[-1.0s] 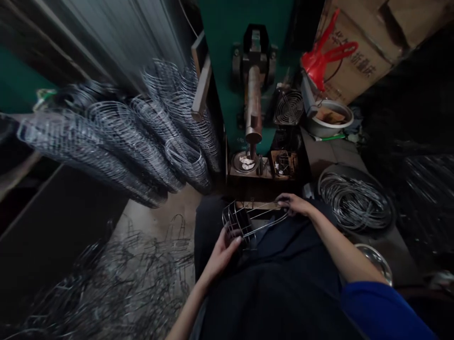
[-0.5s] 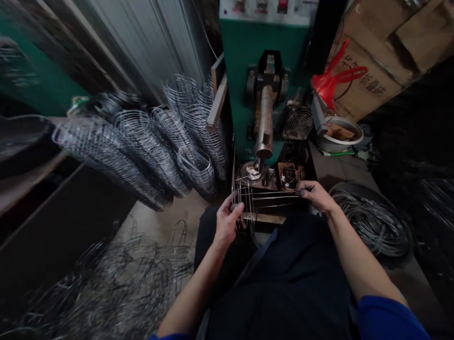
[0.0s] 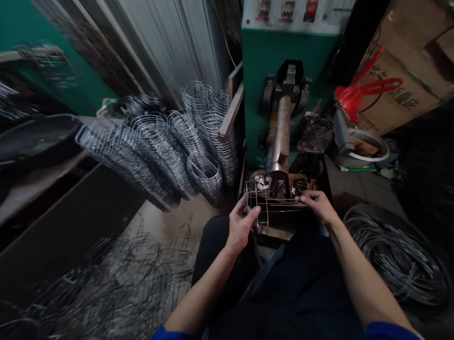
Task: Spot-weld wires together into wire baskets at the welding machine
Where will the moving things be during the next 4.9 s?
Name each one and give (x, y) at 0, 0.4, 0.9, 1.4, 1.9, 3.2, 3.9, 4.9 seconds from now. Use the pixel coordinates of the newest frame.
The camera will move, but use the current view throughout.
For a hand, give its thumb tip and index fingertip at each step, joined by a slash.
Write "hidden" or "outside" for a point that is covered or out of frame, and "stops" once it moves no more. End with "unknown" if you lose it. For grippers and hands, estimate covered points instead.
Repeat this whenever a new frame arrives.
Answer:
wire basket: (273, 201) (274, 196) (274, 195) (277, 196) (273, 194) (291, 279) (277, 275) (275, 249)
left hand: (260, 207)/(248, 192) (261, 199)/(252, 186) (264, 195)/(255, 184) (261, 202)/(255, 191) (260, 199)/(254, 187) (254, 280)/(255, 272) (264, 222)/(268, 219) (259, 193)/(260, 199)
right hand: (299, 197)/(310, 205) (299, 190)/(312, 198) (300, 188)/(311, 196) (306, 193)/(309, 198) (295, 193)/(302, 202) (321, 235)/(313, 227) (290, 225)/(285, 214) (284, 197)/(283, 196)

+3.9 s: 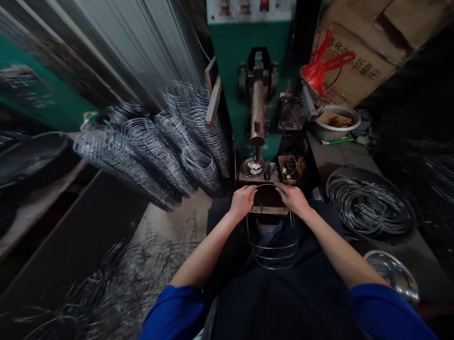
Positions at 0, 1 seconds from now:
wire basket: (272, 228) (266, 207)
left hand: (255, 190)/(258, 187) (246, 166)/(248, 171)
right hand: (277, 189)/(273, 183) (268, 166)/(268, 166)

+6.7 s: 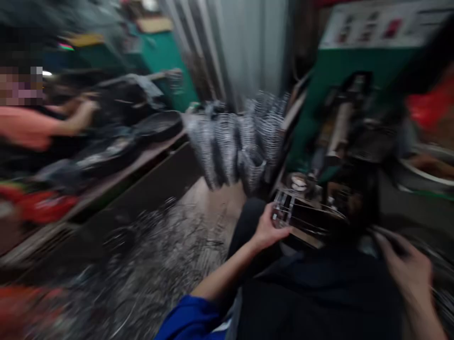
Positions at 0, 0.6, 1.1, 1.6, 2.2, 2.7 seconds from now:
wire basket: (302, 213) (308, 206) (305, 201) (304, 192) (300, 184) (302, 183)
left hand: (296, 232)/(282, 206) (299, 224)/(287, 201) (301, 219)/(287, 198) (301, 211)/(286, 192) (298, 202)/(283, 185) (295, 199)/(284, 181)
right hand: (379, 232)/(375, 227) (334, 210)/(326, 207) (329, 209)/(320, 201) (330, 197)/(319, 192) (324, 187)/(314, 184) (330, 186)/(324, 186)

